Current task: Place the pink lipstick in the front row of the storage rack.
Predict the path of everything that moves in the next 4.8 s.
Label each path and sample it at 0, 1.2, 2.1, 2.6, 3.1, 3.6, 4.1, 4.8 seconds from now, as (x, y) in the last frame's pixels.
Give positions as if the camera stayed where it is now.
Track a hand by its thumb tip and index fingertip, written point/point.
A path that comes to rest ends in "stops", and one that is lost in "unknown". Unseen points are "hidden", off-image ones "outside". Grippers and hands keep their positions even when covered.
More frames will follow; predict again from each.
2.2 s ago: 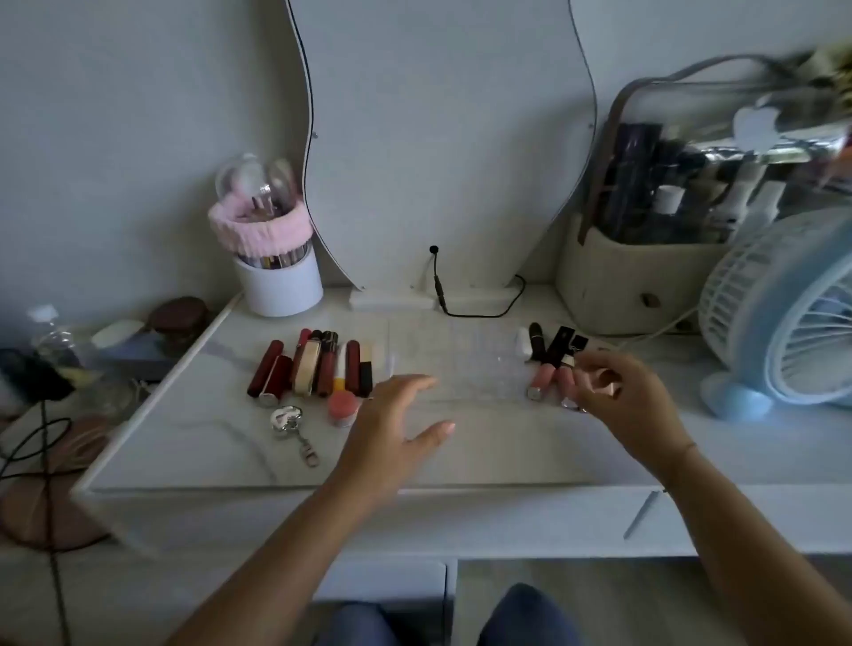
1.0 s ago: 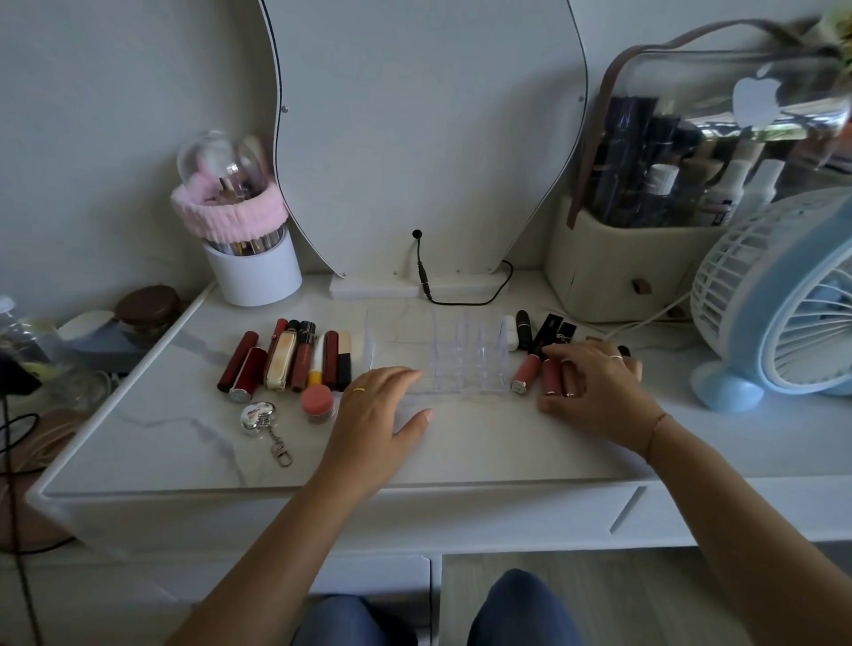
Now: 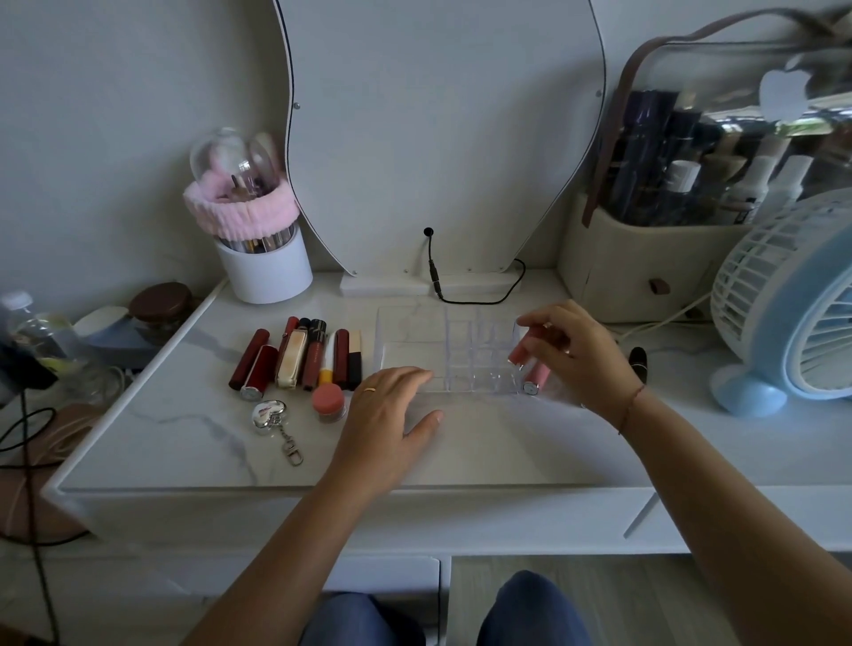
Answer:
pink lipstick with silver end: (528, 345) (507, 367) stops
coral pink lipstick with silver end: (537, 378) (536, 374) (533, 351) (485, 355) (486, 366) stops
nude peach lipstick with silver end: (587, 390) (587, 390) (587, 390) (587, 390) (587, 390) (582, 382) (545, 386) (546, 381)
right hand: (529, 337)/(518, 325) (525, 385)/(530, 347) (523, 364)/(528, 332) (480, 343)/(478, 324) (515, 348)/(516, 321) (570, 388)/(570, 356) (524, 405)/(532, 352) (527, 399)/(530, 369)

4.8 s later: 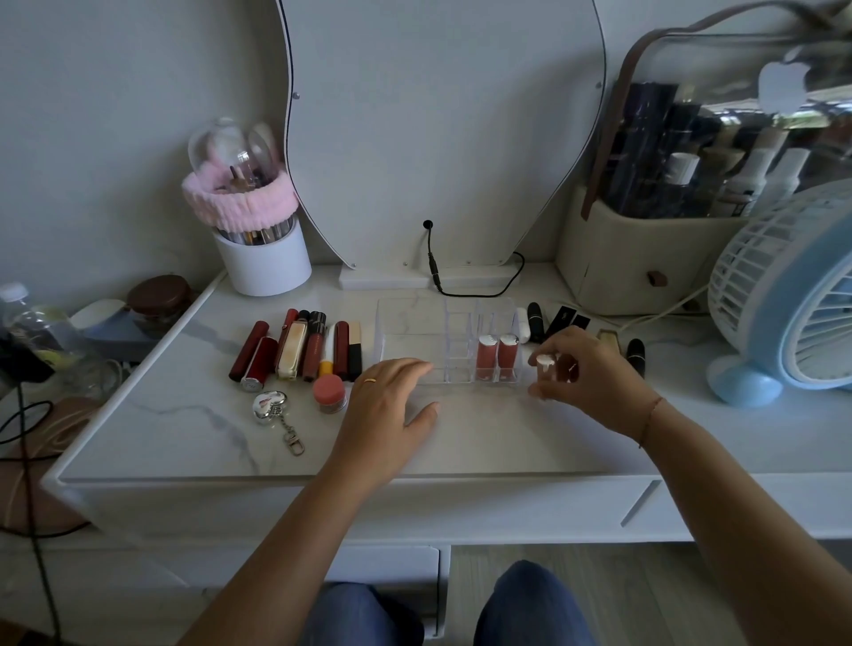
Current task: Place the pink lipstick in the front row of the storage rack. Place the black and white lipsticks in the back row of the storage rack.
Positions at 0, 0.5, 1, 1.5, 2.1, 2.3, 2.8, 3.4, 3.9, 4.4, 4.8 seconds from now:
nude peach lipstick with silver end: (546, 370) (485, 328) (460, 358) stops
pale gold lip gloss tube: (608, 345) (608, 345) (608, 345) (607, 363) (597, 316) (566, 287) (506, 282) (503, 309) stops
black bullet-shaped lipstick: (635, 356) (635, 356) (635, 356) (635, 356) (635, 356) (635, 356) (635, 356) (635, 356) (643, 364) (526, 258) (468, 286)
right hand: (526, 389)/(530, 360) (498, 315)/(487, 293) (454, 344)/(449, 331) (604, 338)/(604, 338) (587, 297)/(600, 291) (554, 271)/(557, 258) (508, 278)/(511, 250) (568, 288)/(567, 276) (621, 358)/(639, 367) (530, 240)/(530, 229) (471, 279)/(465, 264)

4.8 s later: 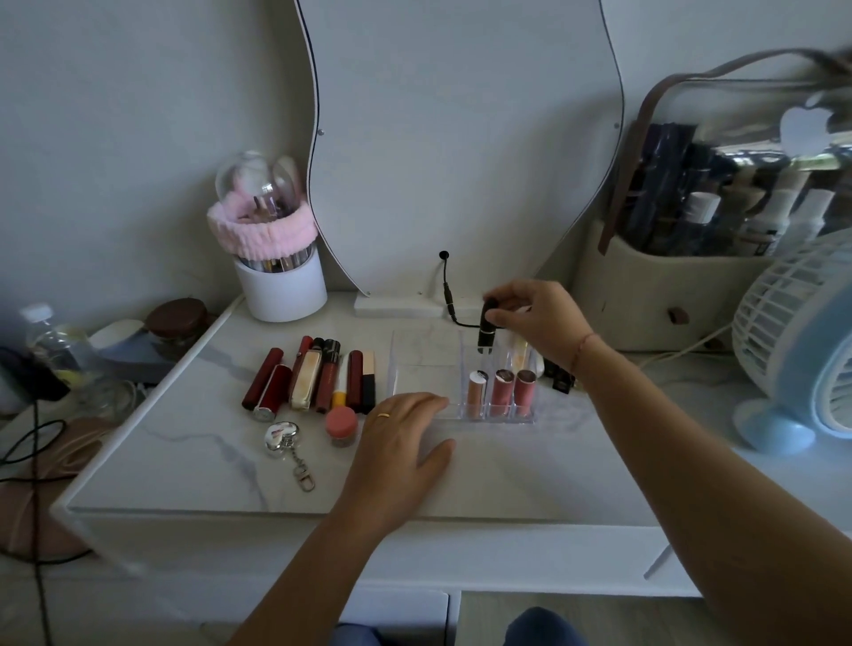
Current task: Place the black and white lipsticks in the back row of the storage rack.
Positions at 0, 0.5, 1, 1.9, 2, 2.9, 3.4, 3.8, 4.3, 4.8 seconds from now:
black bullet-shaped lipstick: (487, 325) (484, 347) stops
long black square lipstick: (575, 372) (575, 372) (575, 372) (568, 373) (567, 374) (587, 383) (512, 287) (473, 304) (474, 316) (472, 325)
right hand: (488, 313)/(482, 297) (490, 335)/(480, 320) (523, 304)/(518, 292) (554, 345)/(573, 364) (557, 345)/(575, 365) (564, 361)/(560, 346) (522, 262)/(517, 235) (482, 287)/(474, 263) (481, 299)/(472, 277) (477, 309)/(467, 290)

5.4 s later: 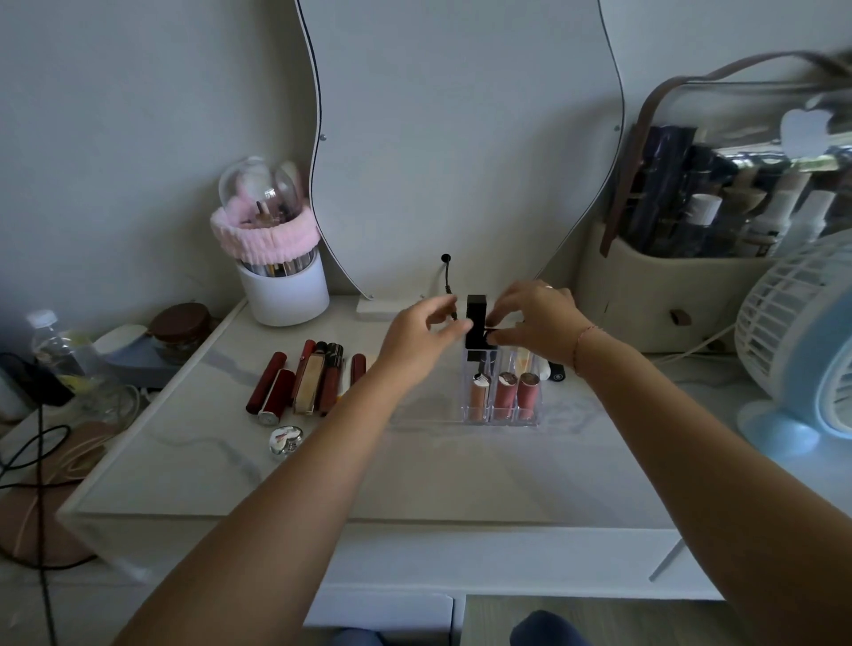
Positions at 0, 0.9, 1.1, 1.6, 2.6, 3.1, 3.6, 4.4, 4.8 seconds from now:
black bullet-shaped lipstick: (487, 348) (486, 339) (492, 320) (493, 327) (490, 341) stops
long black square lipstick: (475, 326) (475, 306) (474, 310) (476, 332) (475, 342) stops
black bullet-shaped lipstick: (555, 369) (555, 369) (555, 369) (555, 369) (555, 369) (555, 364) (563, 355) (485, 331) (479, 357)
left hand: (470, 321)/(458, 297) (481, 301)/(478, 283) (481, 306)/(476, 284) (481, 331)/(472, 313) (449, 389)/(446, 364) (455, 416)/(462, 404) stops
right hand: (484, 334)/(485, 326) (488, 315)/(486, 311) (496, 300)/(488, 292) (496, 308)/(485, 299) (563, 325)/(561, 315) (546, 339)/(555, 350) (549, 333)/(552, 337) (485, 325)/(484, 310) (479, 347)/(474, 333)

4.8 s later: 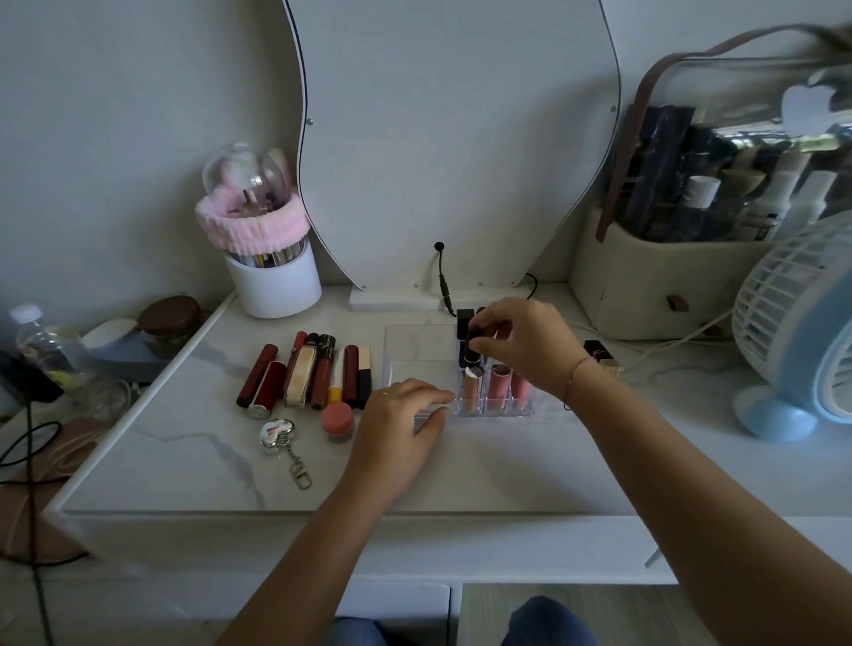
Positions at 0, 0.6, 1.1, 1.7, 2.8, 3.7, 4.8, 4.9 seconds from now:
white lip balm tube: hidden (537, 352) (540, 322) (501, 329) (497, 349) stops
black and gold square lipstick: (600, 357) (600, 357) (600, 357) (600, 357) (600, 357) (546, 313) (524, 335) (521, 343)
right hand: (473, 336)/(468, 322) (527, 343)/(537, 346) (543, 332)/(547, 315) (510, 317)/(509, 304) (614, 339)/(617, 337) (535, 329)/(547, 304) (526, 329)/(520, 308) (523, 339)/(516, 318)

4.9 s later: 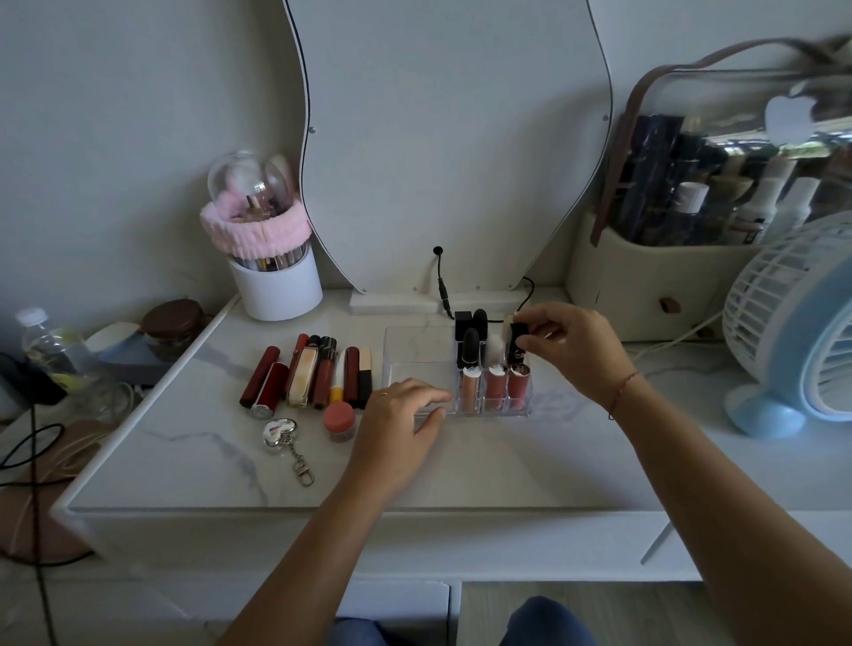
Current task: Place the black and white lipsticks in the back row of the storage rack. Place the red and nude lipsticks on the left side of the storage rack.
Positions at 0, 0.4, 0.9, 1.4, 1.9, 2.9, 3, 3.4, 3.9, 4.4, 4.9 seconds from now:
long dark red lipstick tube: (260, 376) (260, 376) (261, 379) (261, 382) (257, 309) (396, 339) stops
left hand: (442, 406)/(451, 393) (441, 405)/(451, 393) (285, 354)/(293, 341) (287, 348)/(274, 352) (255, 268)/(253, 261) (398, 315)/(396, 299) (397, 316)/(396, 297) (399, 317)/(398, 298) (400, 319)/(398, 300) (287, 341)/(285, 337) (313, 330)/(306, 334)
right hand: (519, 340)/(513, 319) (527, 341)/(523, 319) (505, 406)/(522, 354) (508, 409)/(519, 356) (507, 410)/(518, 357) (506, 403)/(518, 357) (508, 402)/(517, 358) (512, 391)/(516, 360) stops

